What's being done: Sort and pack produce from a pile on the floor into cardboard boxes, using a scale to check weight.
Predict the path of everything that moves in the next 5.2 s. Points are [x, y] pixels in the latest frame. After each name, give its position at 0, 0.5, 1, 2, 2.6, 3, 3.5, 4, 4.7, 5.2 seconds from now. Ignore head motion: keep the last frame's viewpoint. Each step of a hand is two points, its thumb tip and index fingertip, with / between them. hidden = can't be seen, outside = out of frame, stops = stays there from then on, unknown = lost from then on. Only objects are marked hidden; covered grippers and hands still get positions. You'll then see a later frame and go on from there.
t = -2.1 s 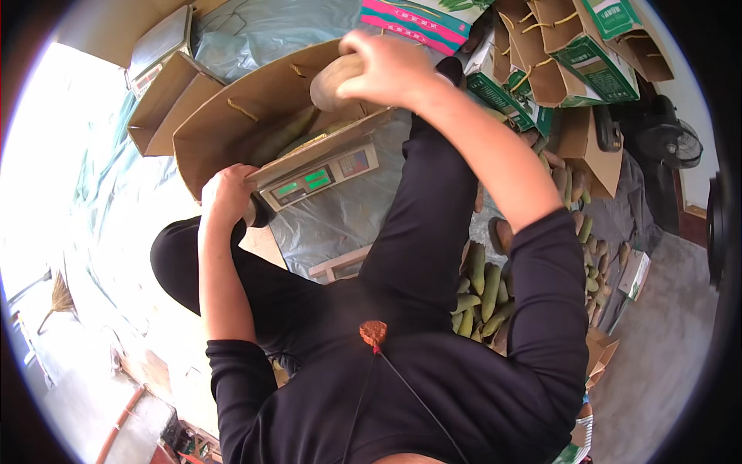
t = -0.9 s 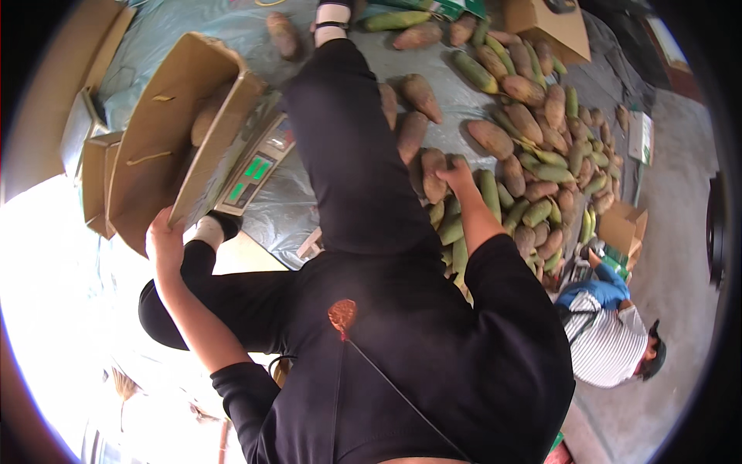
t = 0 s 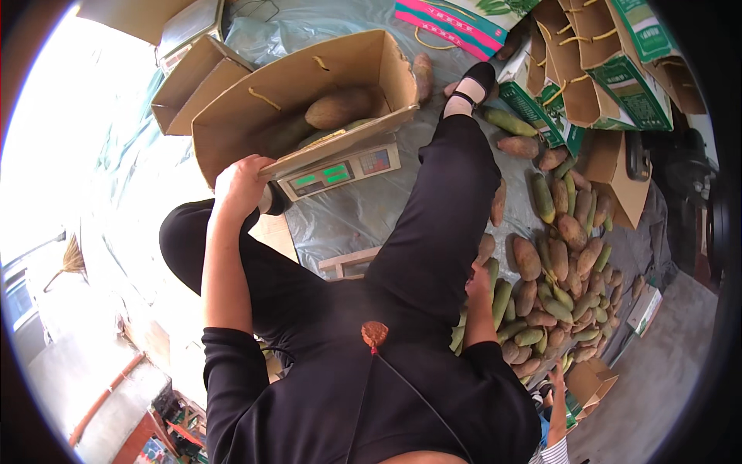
oval reddish-brown radish: [482, 252] [529, 106] [279, 113] [269, 139] stops
long green radish: hidden hidden hidden hidden [455, 305] [463, 300] [488, 281] [515, 73] hidden hidden
left hand: [266, 177]/[272, 165] [269, 173]/[270, 165] [270, 173]/[273, 165] [264, 167]/[266, 154] [248, 170]/[251, 155] [267, 174]/[267, 162] [271, 172]/[273, 161] [272, 173]/[272, 162] [266, 173]/[266, 160] [258, 168]/[262, 155]
right hand: [470, 260]/[474, 261] [525, 147]/[539, 104] [305, 138]/[312, 97] [513, 175]/[514, 166] [459, 300]/[476, 310] [460, 307]/[457, 316] [490, 282]/[479, 282] [509, 125]/[535, 83] [439, 89]/[443, 55] [455, 255]/[460, 246]

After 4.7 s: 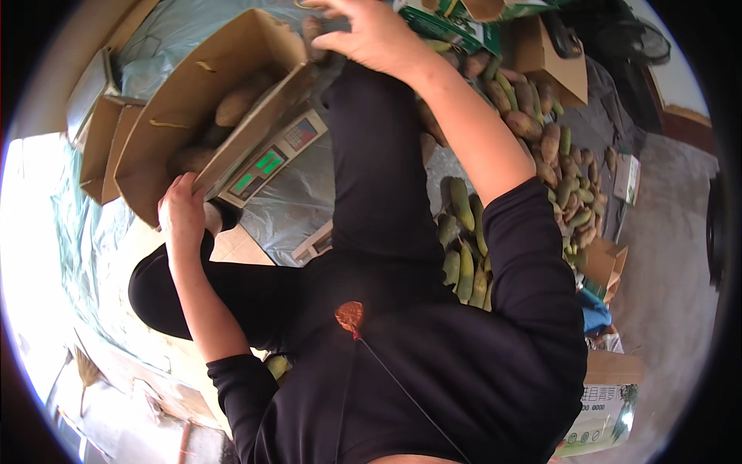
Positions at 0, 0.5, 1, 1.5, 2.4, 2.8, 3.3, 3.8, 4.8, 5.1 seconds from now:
cardboard gift box with yellow handles: [218, 116] [213, 118] [218, 117] [217, 111] [210, 116] [217, 113] [199, 120] [218, 115] stops
green radish with long root: hidden [431, 234] [429, 237] [428, 227] [449, 183] [451, 21] [220, 96] [248, 93] stops
right hand: [322, 33]/[314, 2] [417, 190]/[419, 181] [428, 236]/[435, 235] [420, 244]/[429, 245] [438, 191]/[451, 176] [453, 29]/outside [219, 82]/[190, 66] [424, 59]/[426, 42] [452, 198]/[458, 181] [447, 199]/[452, 186]

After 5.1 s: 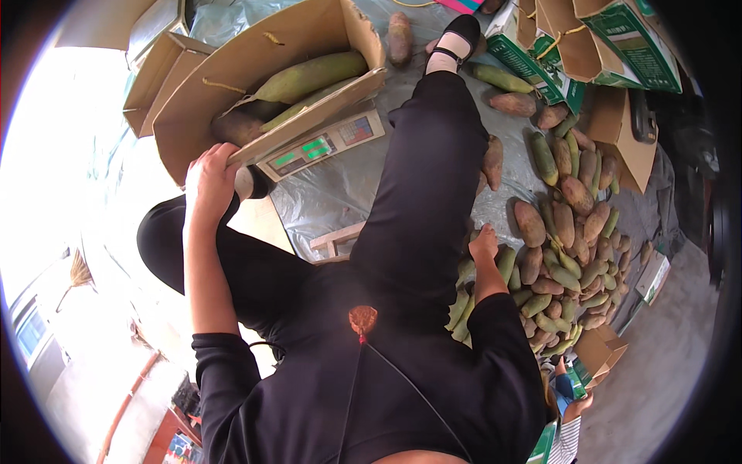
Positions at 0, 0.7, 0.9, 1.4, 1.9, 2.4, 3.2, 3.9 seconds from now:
cardboard gift box with yellow handles: [269, 87] [270, 86] [270, 85] [269, 91] [268, 101] [269, 103] [268, 91] [256, 85]
smooth green radish: [478, 241] [538, 132] [544, 68] [271, 94] [292, 108] stops
left hand: [236, 163]/[236, 155] [241, 162]/[241, 150] [240, 159]/[242, 148] [240, 159]/[243, 149] [252, 158]/[242, 143] [246, 150]/[237, 139] [159, 147]/[152, 153] [186, 139]/[187, 152]
right hand: [477, 240]/[486, 229] [536, 149]/[569, 129] [573, 105]/[620, 77] [263, 111]/[253, 72] [528, 92]/[535, 74] [497, 181]/[500, 172] [444, 40]/[460, 52] [366, 21]/[385, 17]

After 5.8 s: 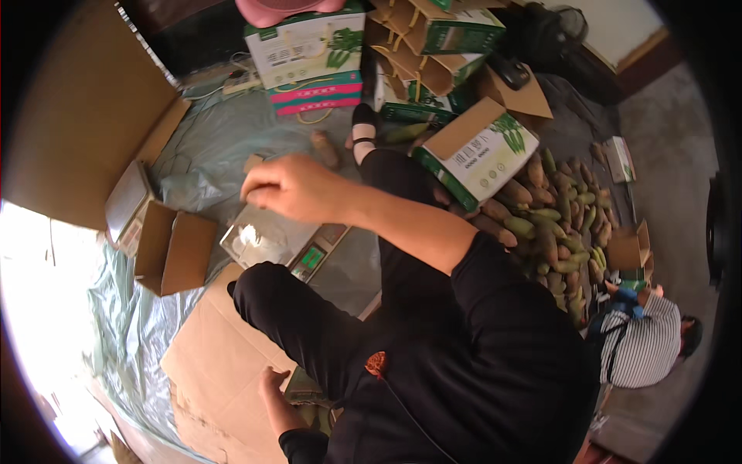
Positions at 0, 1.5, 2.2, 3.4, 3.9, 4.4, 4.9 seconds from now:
cardboard gift box with yellow handles: [478, 153] [491, 150] [504, 157] [361, 82] [283, 159] [303, 160] [310, 162]
left hand: [285, 372]/[272, 371] [226, 226]/[222, 212] [279, 228]/[279, 215] [237, 216]/[228, 201] [196, 222]/[197, 215] [239, 226]/[224, 210] [265, 211]/[253, 192]
right hand: [254, 198]/[250, 195] [441, 158]/[437, 152] [454, 176]/[455, 173] [458, 82]/[461, 69] [264, 234]/[265, 227] [284, 255]/[274, 239] [418, 179]/[420, 172]

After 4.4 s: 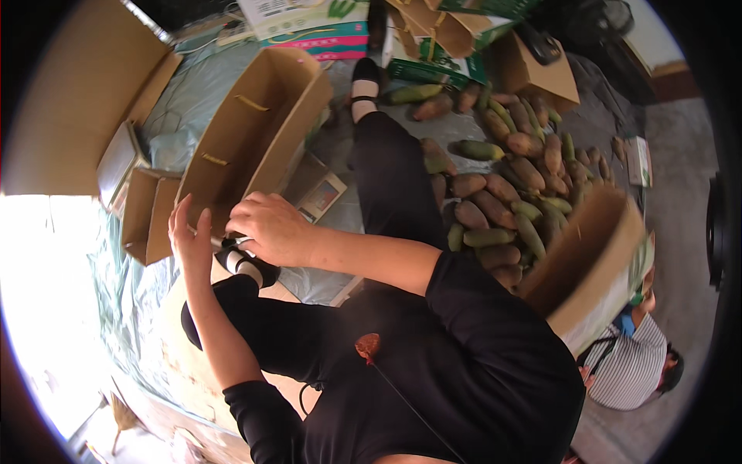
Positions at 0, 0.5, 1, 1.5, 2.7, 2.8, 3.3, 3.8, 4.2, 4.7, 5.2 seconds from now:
cardboard gift box with yellow handles: [255, 145] [266, 141] [266, 140] [262, 144] [241, 202] [242, 201] [251, 183] [251, 186] stops
dark green radish: hidden [460, 206] [460, 206] [466, 211] [219, 130] [201, 171] [232, 186] [249, 193] stops
left hand: [204, 213]/[188, 196] [230, 194]/[217, 174] [246, 200]/[236, 177] [258, 180]/[254, 169] [247, 233]/[249, 220] [249, 233]/[251, 222] [251, 234]/[248, 225] [247, 232]/[243, 222] [248, 231]/[242, 223] [247, 236]/[244, 224] [254, 233]/[255, 222]
right hand: [248, 247]/[237, 230] [407, 154]/[410, 145] [439, 232]/[440, 232] [429, 216]/[438, 224] [269, 142]/[242, 104] [245, 177]/[217, 146] [242, 218]/[230, 209] [467, 166]/[468, 158] [509, 268]/[509, 260] [493, 281]/[494, 273] [528, 250]/[542, 239]

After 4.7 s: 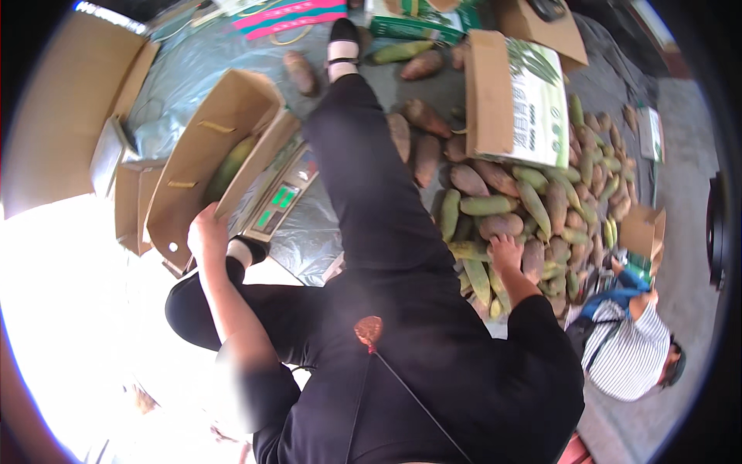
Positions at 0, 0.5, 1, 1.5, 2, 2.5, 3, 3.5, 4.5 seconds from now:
brown radish with thin root: [500, 226] [512, 224] [337, 44] [275, 103] [247, 137] stops
pale green radish: hidden hidden hidden hidden hidden [524, 191] [512, 201] [510, 200] [170, 121]
left hand: [225, 218]/[222, 207] [231, 215]/[231, 203] [226, 218]/[232, 204] [225, 216]/[224, 204] [224, 213]/[221, 204] [220, 218]/[217, 209] [226, 216]/[223, 206] [226, 216]/[226, 205] [239, 208]/[236, 196]
right hand: [493, 252]/[494, 242] [530, 220]/[546, 209] [355, 56]/[362, 1] [237, 142]/[239, 134] [342, 81]/[346, 66] [527, 197]/[536, 188] [517, 207]/[521, 195] [511, 214]/[516, 195] [179, 140]/[159, 94]

